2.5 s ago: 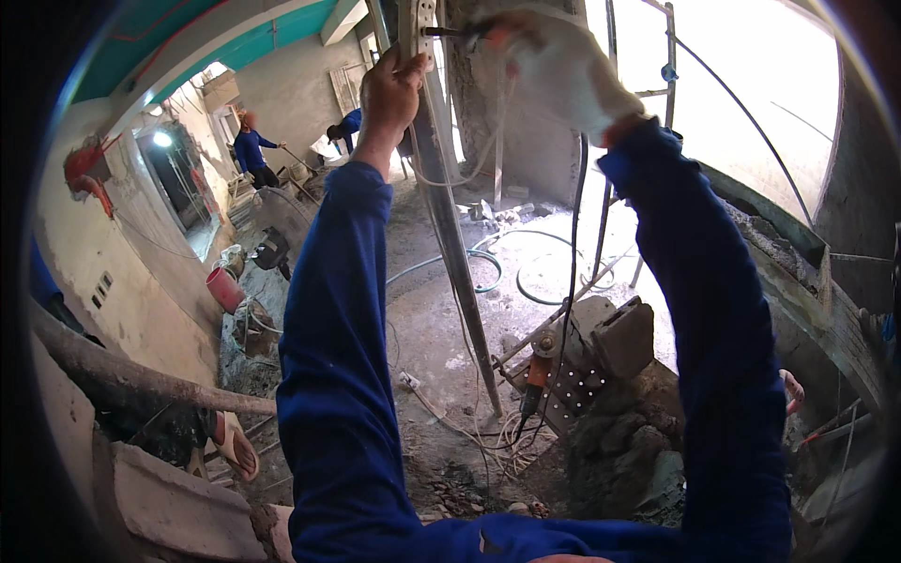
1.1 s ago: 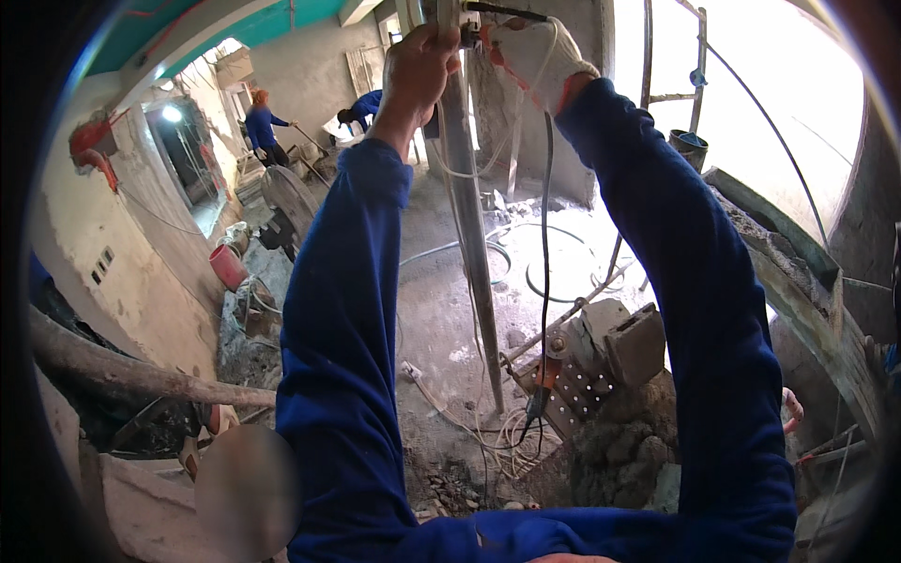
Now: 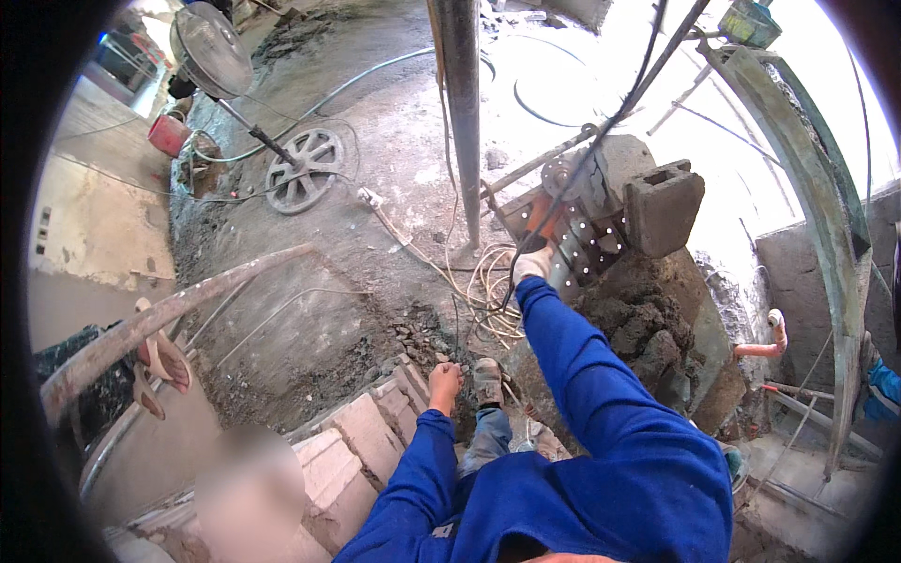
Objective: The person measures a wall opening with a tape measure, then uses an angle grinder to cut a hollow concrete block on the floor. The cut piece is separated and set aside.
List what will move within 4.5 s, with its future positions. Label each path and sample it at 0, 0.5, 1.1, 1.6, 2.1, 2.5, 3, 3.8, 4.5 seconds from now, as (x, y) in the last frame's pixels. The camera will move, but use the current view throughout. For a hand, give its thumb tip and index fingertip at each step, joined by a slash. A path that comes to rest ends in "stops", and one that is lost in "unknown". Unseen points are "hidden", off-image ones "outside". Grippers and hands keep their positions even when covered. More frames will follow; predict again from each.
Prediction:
orange and black corded angle grinder: (543, 221) (663, 294) hidden hidden outside outside outside (545, 558) (550, 534)
left hand: (456, 362)/(457, 366) (466, 383)/(457, 374) (553, 525)/(544, 511) outside/(484, 555) outside outside outside/(558, 553) (587, 549)/(579, 545) (585, 534)/(580, 531)
right hand: (513, 252)/(543, 250) (604, 312)/(604, 295) (734, 547)/(775, 496) outside outside outside (540, 550)/(531, 542) (543, 544)/(533, 539) (545, 536)/(540, 523)

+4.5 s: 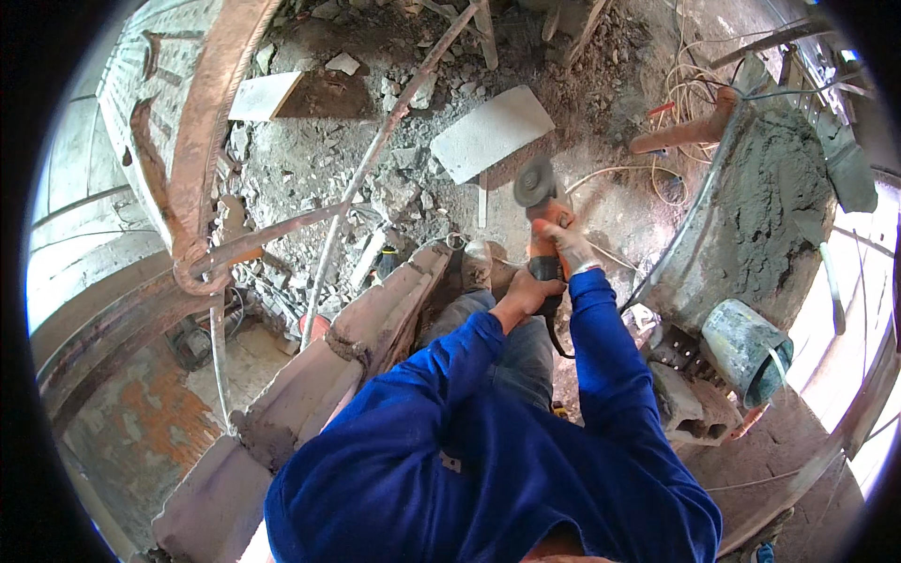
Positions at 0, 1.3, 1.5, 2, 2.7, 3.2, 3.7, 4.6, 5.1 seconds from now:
orange and black corded angle grinder: (545, 225) (480, 209) (482, 207) (469, 223) (458, 204) (463, 210) (461, 206) (449, 164) (448, 142)
left hand: (560, 285)/(554, 278) (491, 257)/(488, 250) (506, 253)/(485, 243) (467, 233)/(473, 233) (460, 203)/(469, 205) (438, 193)/(458, 195) (437, 189)/(456, 192) (441, 158)/(445, 167) (442, 133)/(443, 149)
right hand: (538, 219)/(543, 206) (491, 210)/(472, 202) (474, 233)/(487, 224) (474, 253)/(480, 248) (477, 239)/(483, 217) (483, 239)/(487, 226) (482, 234)/(485, 223) (463, 201)/(475, 183) (460, 180)/(472, 161)

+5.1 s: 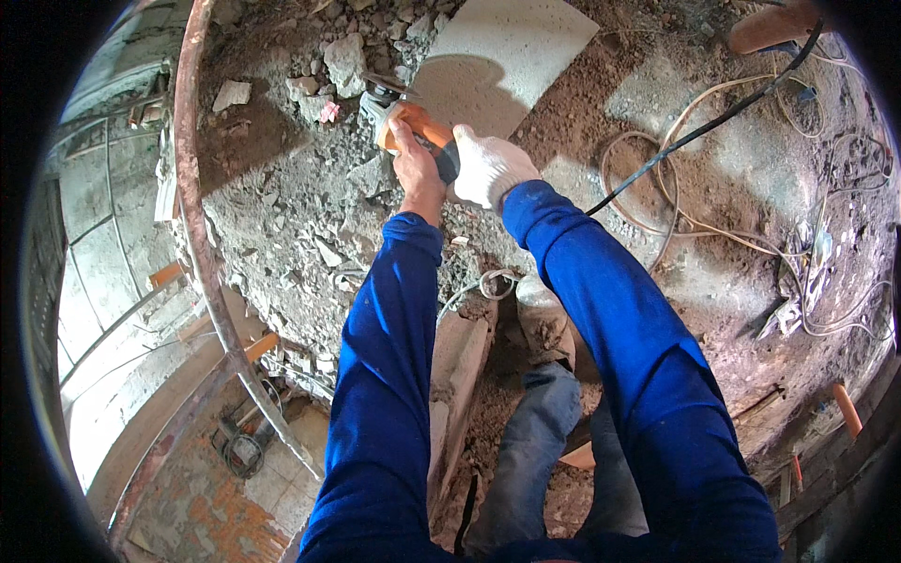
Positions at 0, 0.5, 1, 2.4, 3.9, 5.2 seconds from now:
orange and black corded angle grinder: (410, 128) (408, 123) (412, 124) (433, 134) (401, 126) (423, 135)
left hand: (389, 118)/(418, 140) (388, 112)/(416, 135) (388, 115)/(421, 134) (413, 126)/(433, 142) (382, 118)/(404, 139) (401, 129)/(421, 144)
right hand: (456, 190)/(470, 144) (449, 184)/(466, 139) (457, 173)/(468, 141) (482, 188)/(487, 156) (449, 172)/(456, 146) (473, 188)/(478, 157)

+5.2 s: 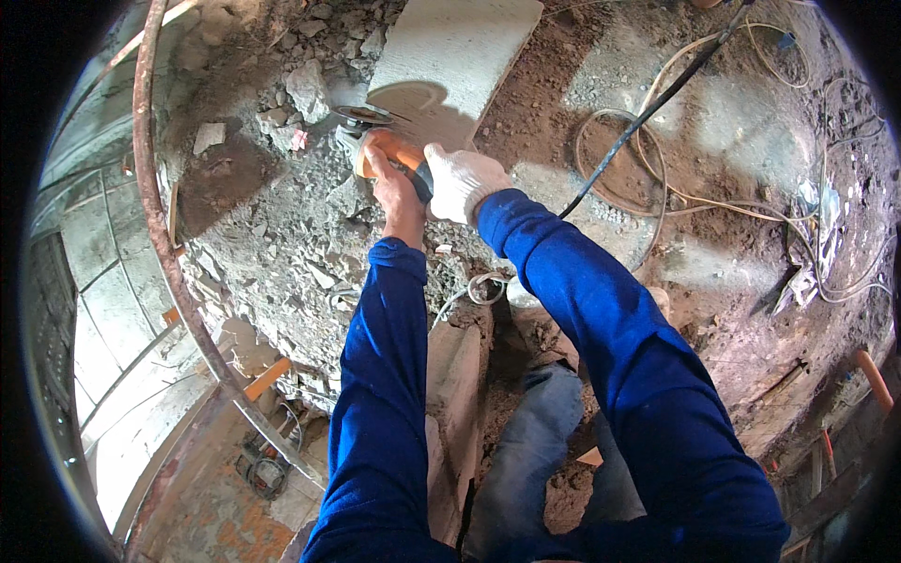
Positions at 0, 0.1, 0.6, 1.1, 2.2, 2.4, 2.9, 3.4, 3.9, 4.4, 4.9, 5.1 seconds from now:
orange and black corded angle grinder: (386, 149) (387, 148) (397, 151) (407, 157) (428, 166) (430, 169) (441, 171) (450, 175) (454, 178) (362, 166) stops
left hand: (364, 147)/(391, 158) (366, 147)/(392, 160) (375, 148)/(398, 164) (387, 152)/(405, 163) (406, 161)/(427, 169) (412, 160)/(434, 174) (421, 166)/(440, 178) (428, 170)/(446, 174) (429, 174)/(446, 179) (343, 169)/(369, 170) (344, 165)/(373, 168) (345, 162)/(375, 165)
right hand: (440, 195)/(442, 163) (443, 196)/(445, 163) (452, 198)/(453, 166) (462, 206)/(466, 171) (477, 228)/(485, 179) (481, 228)/(490, 181) (497, 231)/(503, 190) (502, 238)/(508, 192) (506, 242)/(511, 198) (421, 203)/(418, 172) stops

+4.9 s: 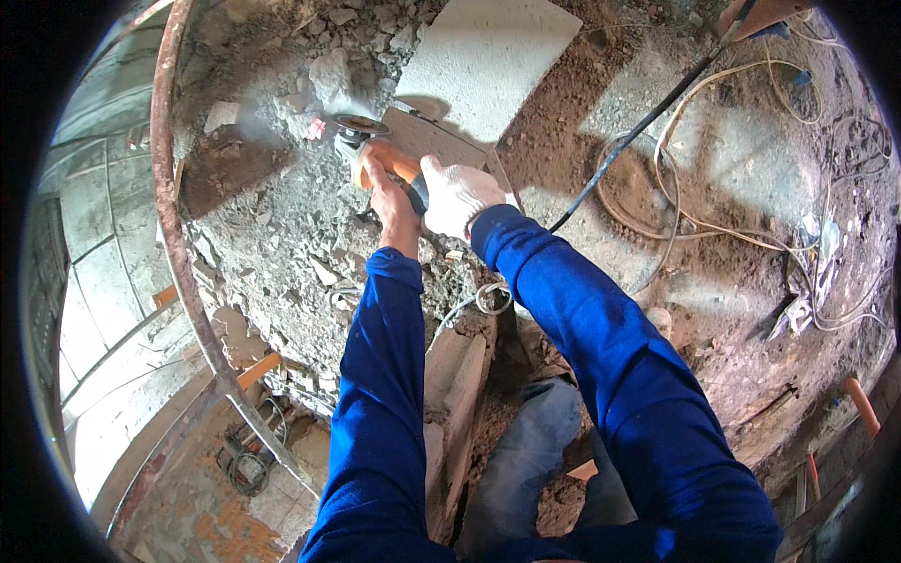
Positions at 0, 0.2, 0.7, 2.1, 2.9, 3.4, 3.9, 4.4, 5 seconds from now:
orange and black corded angle grinder: (383, 159) (382, 157) (392, 157) (431, 180) (454, 190) (467, 196) (475, 203) (441, 221) (456, 342)
left hand: (362, 160)/(389, 166) (363, 157)/(391, 164) (370, 160)/(398, 169) (406, 170)/(427, 183) (425, 180)/(441, 188) (436, 187)/(449, 193) (446, 190)/(457, 195) (412, 208)/(433, 201) (424, 283)/(466, 260)
right hand: (435, 211)/(439, 173) (434, 204)/(438, 171) (441, 211)/(446, 175) (478, 228)/(482, 196) (494, 242)/(498, 206) (506, 251)/(511, 215) (519, 255)/(520, 218) (495, 276)/(494, 229) (503, 448)/(531, 327)

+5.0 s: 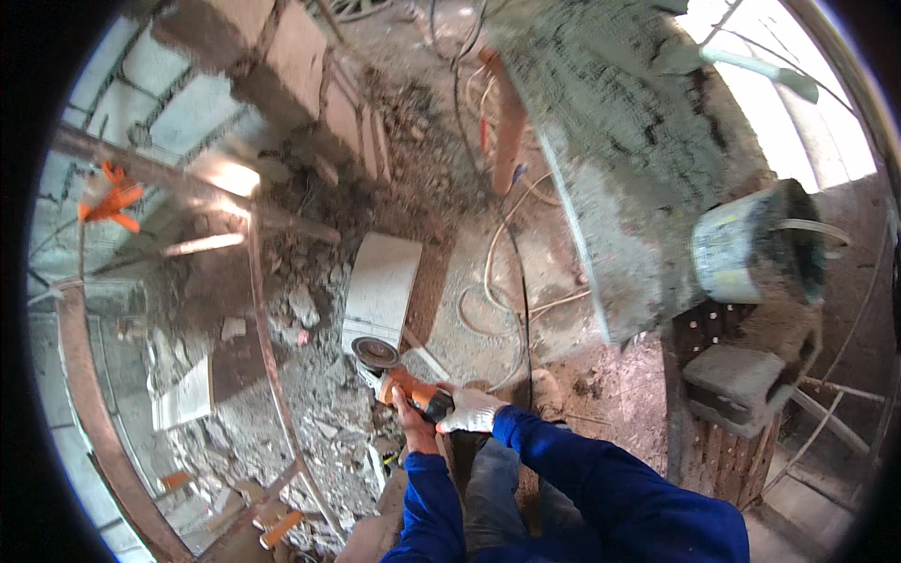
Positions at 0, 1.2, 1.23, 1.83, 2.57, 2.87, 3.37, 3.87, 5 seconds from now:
orange and black corded angle grinder: (401, 384) hidden outside outside outside outside outside hidden hidden
left hand: (389, 387)/(404, 376) outside outside outside outside (428, 3)/(420, 3) (398, 328)/(396, 325) (394, 370)/(390, 366) (464, 463)/(455, 459)
right hand: (438, 429)/(433, 385) (563, 294)/(571, 226) (569, 276)/(577, 216) (557, 195)/(577, 200) (573, 187)/(586, 194) (601, 288)/(609, 248) (743, 454)/(754, 413) (753, 451)/(747, 411) (710, 473)/(708, 471)

